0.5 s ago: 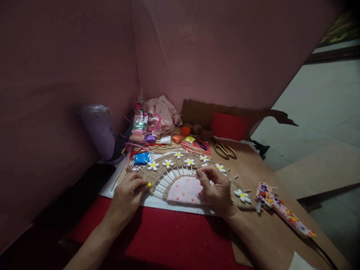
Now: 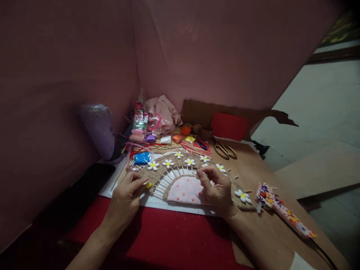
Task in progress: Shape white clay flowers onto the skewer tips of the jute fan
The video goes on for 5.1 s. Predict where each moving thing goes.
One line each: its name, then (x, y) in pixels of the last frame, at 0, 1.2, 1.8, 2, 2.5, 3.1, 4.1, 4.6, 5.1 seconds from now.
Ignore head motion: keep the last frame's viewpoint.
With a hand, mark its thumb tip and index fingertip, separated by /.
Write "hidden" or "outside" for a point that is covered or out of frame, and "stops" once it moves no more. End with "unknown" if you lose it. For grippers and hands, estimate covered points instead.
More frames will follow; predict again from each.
left hand: (146, 184)/(152, 181) (146, 181)/(150, 184) (130, 193)/(147, 181) (129, 194)/(147, 183) (148, 187)/(145, 186) (148, 187)/(145, 186) (142, 186)/(149, 182) (145, 182)/(149, 184) (143, 182)/(150, 185)

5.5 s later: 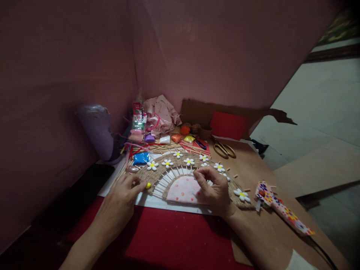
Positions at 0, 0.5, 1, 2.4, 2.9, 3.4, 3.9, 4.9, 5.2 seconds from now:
white clay lump: hidden hidden hidden (191, 177) (190, 179) (189, 179) (186, 177) (187, 174) (177, 175)
left hand: (133, 189)/(150, 186) (130, 193)/(145, 184) (135, 191)/(145, 184) (195, 173)/(188, 186) (190, 175)/(185, 186) (192, 177)/(186, 189) (184, 169)/(185, 185) (182, 171)/(182, 171) (179, 166)/(194, 178)
right hand: (196, 174)/(195, 175) (196, 174)/(196, 176) (196, 175)/(196, 176) (192, 180)/(192, 175) (191, 181)/(189, 178) (190, 184)/(186, 180) (191, 181)/(189, 177) (195, 178)/(194, 169) (185, 191)/(177, 179)

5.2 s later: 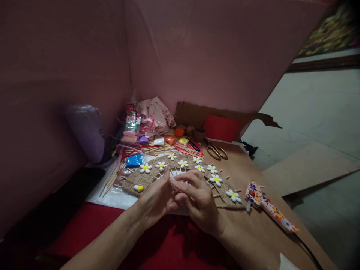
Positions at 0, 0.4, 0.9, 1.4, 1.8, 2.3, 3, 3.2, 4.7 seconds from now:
white clay lump: (171, 178) (163, 200) (155, 193) (160, 196) (163, 203) (164, 201) (173, 184) (171, 181) (180, 184)
left hand: (173, 168)/(188, 181) (178, 180)/(181, 178) (165, 165)/(170, 172) (176, 176)/(176, 181) (182, 180)/(180, 192) (182, 181)/(179, 190) (176, 173)/(179, 180) (179, 179)/(180, 178) (181, 179)/(177, 185)
right hand: (178, 194)/(170, 182) (186, 180)/(183, 182) (180, 183)/(185, 182) (182, 181)/(181, 181) (181, 187)/(179, 176) (182, 185)/(179, 182) (186, 181)/(187, 177) (185, 180)/(182, 178) (179, 187)/(178, 185)

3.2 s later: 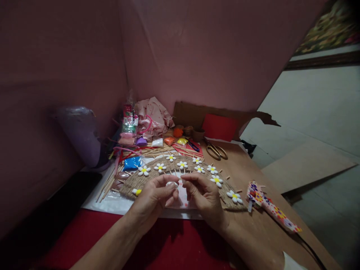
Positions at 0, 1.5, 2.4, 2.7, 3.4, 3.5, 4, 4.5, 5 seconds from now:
white clay lump: (170, 184) (180, 187) (178, 184) (182, 181) (180, 181) (180, 181) (179, 179) (180, 186) (179, 186)
left hand: (178, 182)/(180, 181) (181, 182)/(177, 188) (177, 183)/(174, 179) (181, 181)/(180, 183) (175, 176)/(173, 185) (178, 179)/(176, 184) (178, 179)/(178, 180) (181, 182)/(176, 195) (182, 182)/(177, 195)
right hand: (185, 183)/(182, 180) (179, 190)/(178, 188) (184, 185)/(184, 188) (185, 182)/(183, 182) (187, 176)/(187, 179) (185, 177)/(185, 179) (184, 179)/(180, 174) (178, 193)/(177, 183) (181, 189)/(178, 187)

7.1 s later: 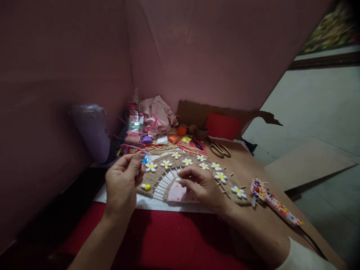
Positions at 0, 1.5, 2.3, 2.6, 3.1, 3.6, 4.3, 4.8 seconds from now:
white clay petal: (178, 180) hidden hidden hidden (145, 185) stops
left hand: (144, 155)/(145, 158) (139, 167)/(141, 173) (140, 167)/(141, 173) (139, 167)/(141, 173) (140, 167)/(141, 172) (140, 167)/(141, 172) (138, 166)/(140, 172) (136, 167)/(133, 166)
right hand: (180, 181)/(179, 178) (152, 180)/(147, 183) (160, 186)/(145, 189) (158, 186)/(144, 183) (154, 185)/(145, 180) (158, 185)/(146, 183) (155, 190)/(146, 186) (172, 192)/(160, 184)

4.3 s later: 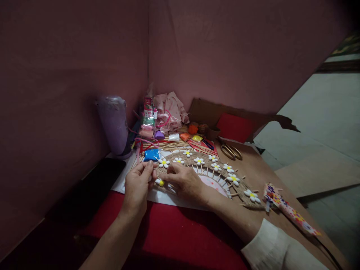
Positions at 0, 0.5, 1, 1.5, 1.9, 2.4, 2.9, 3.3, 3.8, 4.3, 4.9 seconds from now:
white clay lump: hidden hidden (168, 170) (188, 188) (188, 188) (189, 189) (187, 190) (192, 194) (189, 187) stops
left hand: (157, 160)/(158, 166) (157, 160)/(152, 159) (174, 170)/(169, 166) (191, 186)/(185, 187) (190, 188)/(186, 185) (190, 188)/(186, 188) (190, 187)/(183, 186) (183, 175)/(183, 177) (188, 182)/(183, 194) (190, 184)/(184, 191) (191, 184)/(185, 194)
right hand: (169, 184)/(161, 180) (188, 188)/(177, 179) (195, 188)/(188, 179) (192, 192)/(189, 191) (192, 192)/(190, 190) (192, 192)/(189, 191) (190, 194)/(184, 193) (198, 192)/(191, 194) (192, 190)/(191, 191) (194, 190)/(191, 184) (193, 191)/(190, 188)

